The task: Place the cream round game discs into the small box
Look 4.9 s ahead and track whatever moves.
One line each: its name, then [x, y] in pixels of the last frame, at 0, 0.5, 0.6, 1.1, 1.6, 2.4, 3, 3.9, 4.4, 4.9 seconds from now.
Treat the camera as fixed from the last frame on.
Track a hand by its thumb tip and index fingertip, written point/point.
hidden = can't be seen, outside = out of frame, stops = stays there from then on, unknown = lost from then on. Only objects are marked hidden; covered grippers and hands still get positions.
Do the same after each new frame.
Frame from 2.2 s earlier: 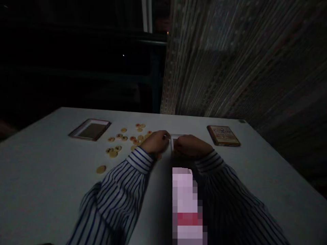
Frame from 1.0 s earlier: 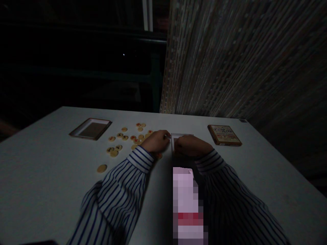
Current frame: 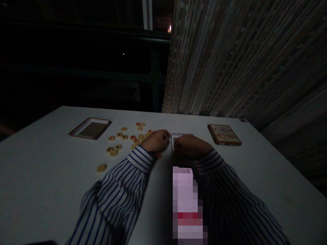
left hand: [168, 139]/[171, 137] [167, 139]/[171, 136] [167, 138]/[170, 136] [165, 130]/[166, 128] [151, 110]/[150, 110] [108, 114]/[110, 115] [128, 134]/[129, 134] [127, 137]/[130, 134] stops
right hand: [179, 148]/[179, 150] [185, 140]/[186, 143] [187, 139]/[187, 142] [186, 131]/[187, 133] [181, 125]/[178, 121] [174, 131]/[172, 130] [169, 137]/[167, 137] [137, 151]/[139, 148] stops

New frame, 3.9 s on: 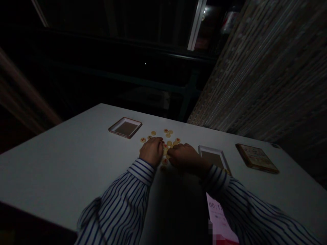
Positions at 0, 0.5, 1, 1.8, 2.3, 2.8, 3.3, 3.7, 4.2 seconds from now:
cream round disc with red character: hidden hidden hidden [172, 152] [172, 144] [173, 145] stops
left hand: [162, 142]/[163, 140] [162, 142]/[162, 140] [161, 143]/[163, 142] [162, 142]/[164, 141] [169, 144]/[171, 140] [171, 145]/[173, 142] [171, 144]/[172, 142] [173, 144]/[173, 142] [175, 146]/[174, 143]
right hand: [171, 158]/[171, 155] [169, 157]/[171, 157] [170, 157]/[170, 156] [173, 154]/[172, 152] [175, 146]/[175, 147] [175, 145]/[174, 147] [175, 144]/[172, 144] stops

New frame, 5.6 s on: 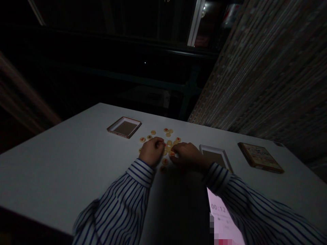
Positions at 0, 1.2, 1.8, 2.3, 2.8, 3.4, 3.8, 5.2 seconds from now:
right hand: [172, 156]/[174, 154] [183, 147]/[183, 143] [182, 147]/[181, 144] [182, 142]/[182, 141] [184, 139]/[180, 136] [184, 139]/[180, 137] [183, 144]/[183, 138] [184, 149]/[183, 147]

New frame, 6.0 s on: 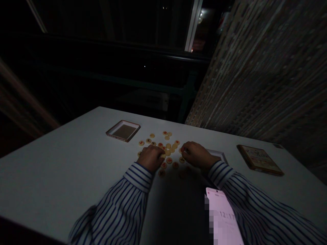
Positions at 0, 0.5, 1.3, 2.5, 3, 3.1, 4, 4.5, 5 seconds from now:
cream round disc with red character: [163, 156] [163, 155] [162, 139] [150, 137] [163, 147] [164, 149] [161, 155] hidden hidden
left hand: [163, 157]/[166, 153] [163, 156]/[166, 153] [163, 140]/[163, 137] [151, 135]/[150, 133] [164, 146]/[163, 144] [165, 146]/[163, 144] [139, 131]/[140, 131] [129, 140]/[130, 138] [125, 140]/[127, 139]
right hand: [184, 153]/[182, 151] [183, 150]/[182, 149] [181, 151]/[179, 150] [176, 151]/[173, 149] [166, 152]/[165, 148] [166, 153]/[165, 148] [161, 156]/[161, 156] [158, 156]/[159, 157] [135, 176]/[136, 172]

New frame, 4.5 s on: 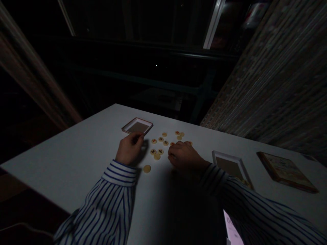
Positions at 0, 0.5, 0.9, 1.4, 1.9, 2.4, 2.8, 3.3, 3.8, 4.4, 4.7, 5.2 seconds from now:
cream round disc with dark character: [147, 169] [147, 169] [147, 169] [157, 145] [158, 144] [158, 144] [159, 144] [159, 146] [164, 147] [177, 152] [191, 153] [207, 153]
left hand: [143, 137]/[144, 135] [139, 138]/[141, 136] [140, 138]/[141, 136] [147, 139]/[148, 136] [158, 150]/[159, 142] [158, 149]/[159, 142] [160, 149]/[160, 141] [162, 151]/[161, 143] [166, 152]/[165, 144] [183, 158]/[181, 149] [198, 161]/[195, 151] [216, 160]/[212, 150]
right hand: [170, 156]/[171, 157] [148, 173]/[148, 169] [148, 171]/[148, 170] [156, 146]/[155, 145] [160, 143]/[159, 143] [163, 143]/[161, 143] [171, 139]/[169, 140] [186, 137]/[183, 137] [208, 141]/[202, 140] [226, 147]/[220, 144] [228, 151]/[221, 147] [232, 155]/[225, 152]

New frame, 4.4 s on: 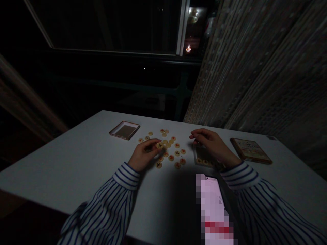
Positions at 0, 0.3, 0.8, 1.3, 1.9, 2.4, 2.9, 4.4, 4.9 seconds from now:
cream round disc with dark character: [159, 146] [173, 144] [188, 143] [194, 144] [192, 145] [195, 146] [201, 150] [199, 155] [199, 155]
left hand: [162, 149]/[162, 142] [175, 149]/[174, 142] [190, 147]/[188, 140] [196, 147]/[194, 141] [193, 147]/[189, 145] [192, 147]/[191, 147] [190, 150]/[190, 148] stops
right hand: [194, 134]/[191, 134] [196, 138]/[193, 136] [201, 140]/[197, 139] [202, 143]/[197, 141] [196, 149]/[190, 144] [196, 149]/[192, 144] [201, 153]/[201, 152] [202, 155]/[200, 158] [202, 152]/[201, 155]

